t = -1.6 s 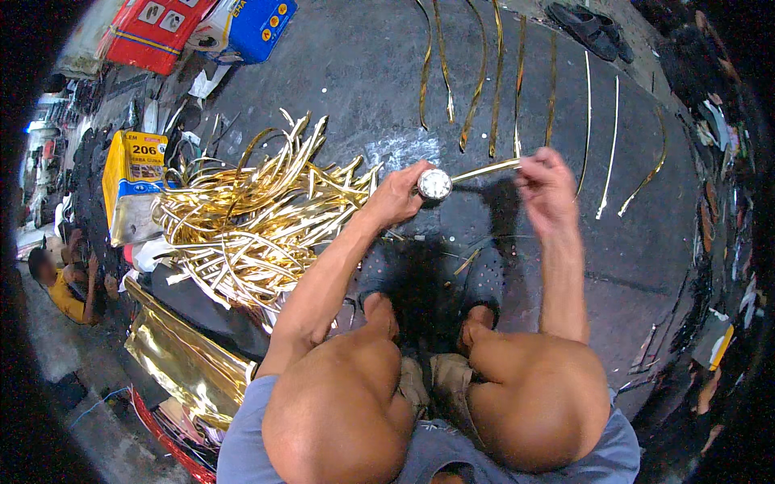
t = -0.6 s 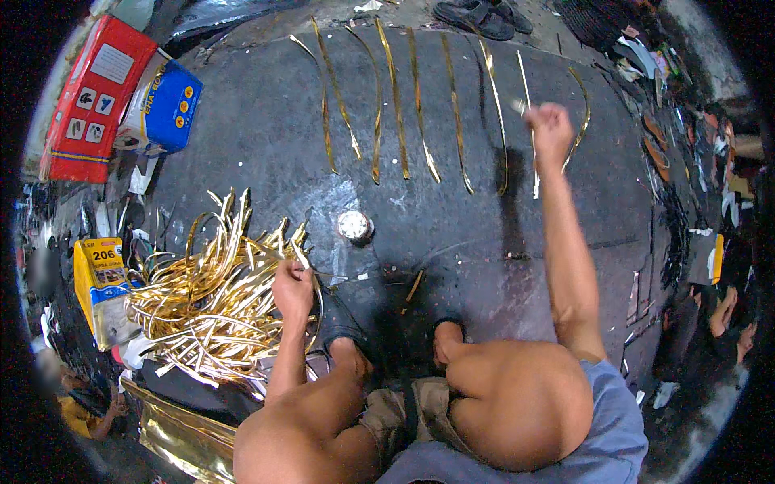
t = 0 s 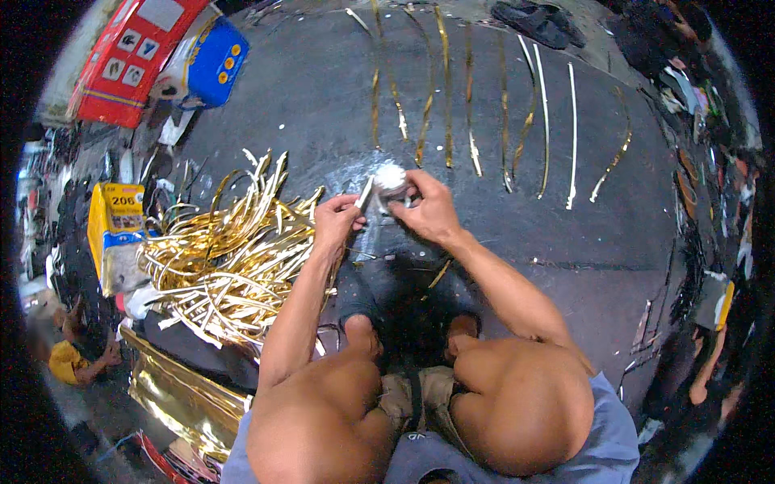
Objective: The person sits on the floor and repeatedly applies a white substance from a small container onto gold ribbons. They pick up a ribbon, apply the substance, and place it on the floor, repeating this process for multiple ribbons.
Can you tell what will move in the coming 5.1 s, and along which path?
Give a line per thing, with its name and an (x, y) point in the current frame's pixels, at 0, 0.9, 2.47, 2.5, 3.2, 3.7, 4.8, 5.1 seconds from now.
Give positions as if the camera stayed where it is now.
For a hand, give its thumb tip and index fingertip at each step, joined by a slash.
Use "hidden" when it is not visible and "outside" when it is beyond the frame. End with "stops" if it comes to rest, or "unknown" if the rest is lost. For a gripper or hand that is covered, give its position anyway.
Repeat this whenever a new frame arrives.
small glue bottle with white end: (390, 183) (404, 183) (397, 207) (397, 207) (397, 207) (425, 167) (398, 204) (402, 203)
gold ribbon: (363, 197) (380, 207) (502, 48) (505, 67) (480, 89) stops
gold ribbon: hidden hidden hidden hidden (357, 220) (374, 189) (378, 214) (423, 194)
left hand: (358, 210)/(360, 199) (374, 209)/(372, 207) (366, 244)/(370, 220) (356, 250)/(362, 229) (343, 229)/(343, 224) (365, 202)/(373, 187) (402, 220)/(400, 185) (407, 217)/(403, 189)
right hand: (393, 205)/(404, 174) (398, 202)/(414, 187) outside outside (479, 186)/(489, 170) (414, 176)/(429, 161) (408, 216)/(413, 188) (413, 199)/(419, 187)

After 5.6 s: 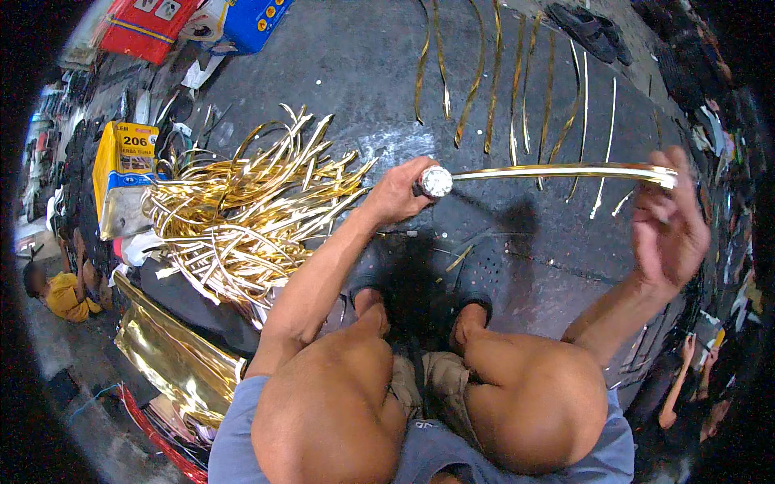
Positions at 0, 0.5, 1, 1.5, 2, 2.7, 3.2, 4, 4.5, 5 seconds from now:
small glue bottle with white end: (434, 183) (438, 181) (438, 181) (435, 178) (443, 158) (427, 171) (430, 178) stops
gold ribbon: (557, 172) (470, 23) (370, 31) (366, 51) stops
gold ribbon: hidden hidden hidden (341, 170) (390, 190) (404, 182) (449, 176) (501, 60) outside (382, 38)
left hand: (436, 195)/(438, 169) (351, 192)/(349, 184) (340, 194)/(337, 186) (344, 179)/(344, 178) (392, 196)/(403, 180) (401, 181)/(408, 167) (432, 195)/(431, 164) (427, 197)/(433, 164) (340, 157)/(332, 137) (323, 139)/(318, 137)

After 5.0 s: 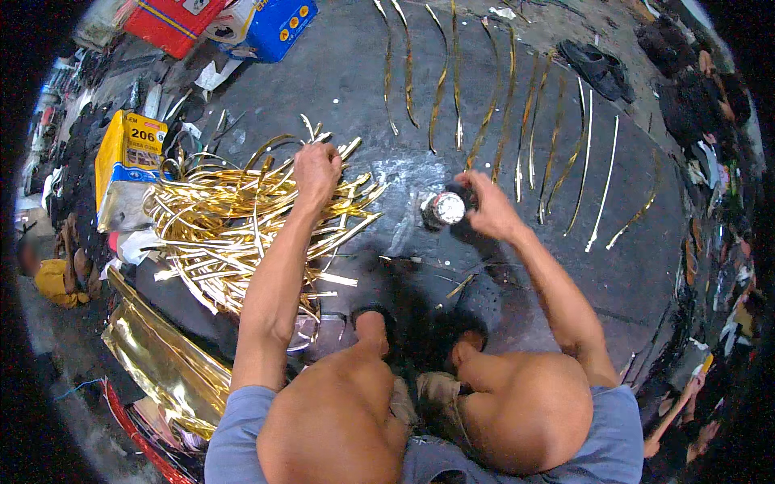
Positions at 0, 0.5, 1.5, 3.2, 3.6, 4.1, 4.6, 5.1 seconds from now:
small glue bottle with white end: (444, 208) (478, 178) (438, 198) (450, 209) (450, 209) (450, 208) (488, 175) (483, 189)
gold ribbon: (343, 152) (413, 191) (408, 209) hidden (321, 46) (314, 85) stops
gold ribbon: hidden hidden hidden (282, 137) (275, 135) (288, 102) (415, 206) (425, 208)
left hand: (339, 158)/(334, 155) (403, 204)/(408, 191) (420, 209)/(427, 187) (269, 159)/(263, 154) (251, 166)/(246, 164) (292, 119)/(279, 93) (415, 216)/(424, 195) (414, 211)/(414, 208)
right hand: (467, 210)/(460, 183) (464, 184)/(486, 173) (432, 215)/(454, 186) unknown

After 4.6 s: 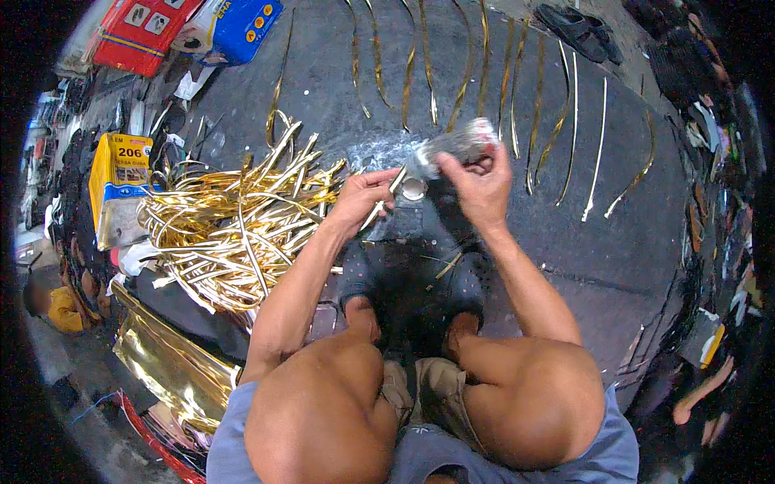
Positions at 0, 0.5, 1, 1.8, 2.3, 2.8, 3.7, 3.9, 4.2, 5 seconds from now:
small glue bottle with white end: (458, 146) (457, 162) (413, 187) (411, 185) (427, 184) (424, 185) (424, 185) (420, 185) (455, 164) (455, 163)
gold ribbon: (392, 188) (405, 189) (393, 195) (494, 167) hidden hidden (313, 66) stops
gold ribbon: hidden hidden hidden hidden hidden (264, 206) (238, 174) (336, 196) (376, 186) (407, 185)
left hand: (390, 198)/(399, 175) (392, 193)/(392, 190) (414, 202)/(417, 165) (406, 197)/(410, 171) (412, 205)/(417, 164) (276, 203)/(270, 201) (253, 176)/(257, 180) (345, 169)/(352, 167) (381, 200)/(381, 189) (397, 192)/(392, 178)
right hand: (441, 157)/(470, 138) (438, 173)/(469, 153) (422, 199)/(433, 167) (571, 159)/(583, 144) unknown

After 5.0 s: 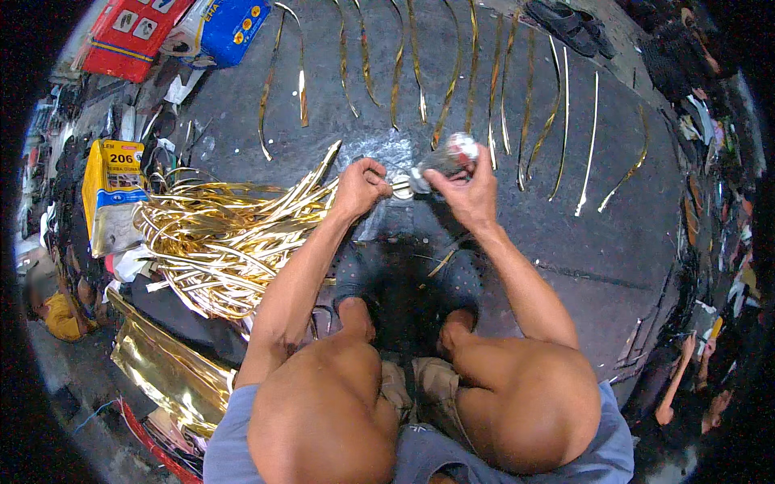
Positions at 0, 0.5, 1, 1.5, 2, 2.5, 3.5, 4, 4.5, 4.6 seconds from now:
small glue bottle with white end: (446, 161) (404, 184) (406, 180) (399, 185) (405, 183) (405, 183) (463, 174) (409, 177) (406, 182) (404, 187)
gold ribbon: (397, 184) (384, 193) (432, 176) (525, 150) (547, 30) (521, 85) stops
gold ribbon: hidden hidden hidden hidden hidden (278, 130) (400, 196) (390, 187) (430, 182) (427, 184)
left hand: (388, 192)/(382, 177) (408, 201)/(406, 164) (411, 195)/(405, 166) (408, 195)/(405, 168) (342, 159)/(328, 131) (291, 141)/(294, 139) (383, 206)/(391, 195) (382, 192)/(385, 180) (412, 196)/(409, 167) (408, 197)/(407, 170)
right hand: (430, 173)/(461, 147) (410, 199)/(419, 161) (422, 182)/(434, 170) (657, 145)/(648, 115) outside (524, 157)/(533, 153) (444, 180)/(478, 160) (404, 194)/(424, 160) (428, 186)/(435, 175) (423, 184)/(429, 174)

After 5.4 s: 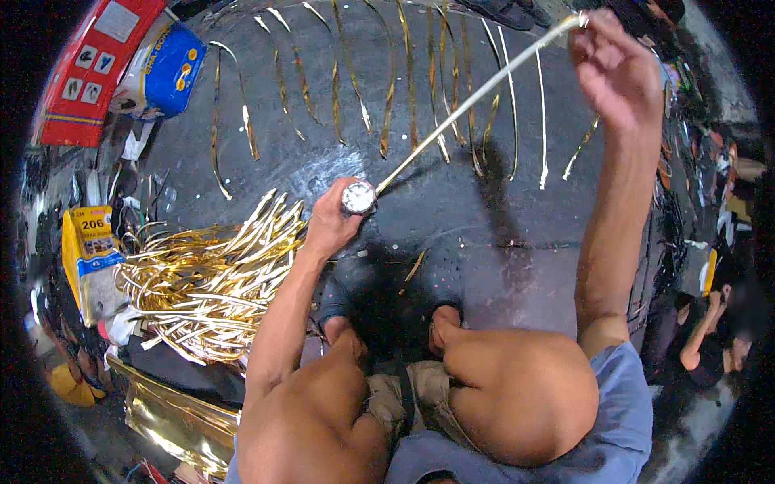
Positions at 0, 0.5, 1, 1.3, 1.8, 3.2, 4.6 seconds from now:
small glue bottle with white end: (357, 197) (359, 198) (359, 198) (364, 192) (377, 170) (371, 192) (344, 199)
gold ribbon: (472, 99) (649, 41) (576, 116) stops
gold ribbon: hidden hidden (285, 189) (339, 184) (335, 208) (394, 186) (545, 111)
left hand: (363, 210)/(359, 183) (274, 202)/(254, 180) (272, 204)/(271, 204) (325, 199)/(326, 191) (335, 220)/(349, 197) (366, 207)/(368, 179) (259, 221)/(255, 218)
right hand: (609, 26)/(607, 16) (685, 83)/(686, 83) (532, 179)/(530, 175) (363, 213)/(367, 169) (362, 178)/(387, 158) (387, 186)/(397, 175) (560, 170)/(553, 166)

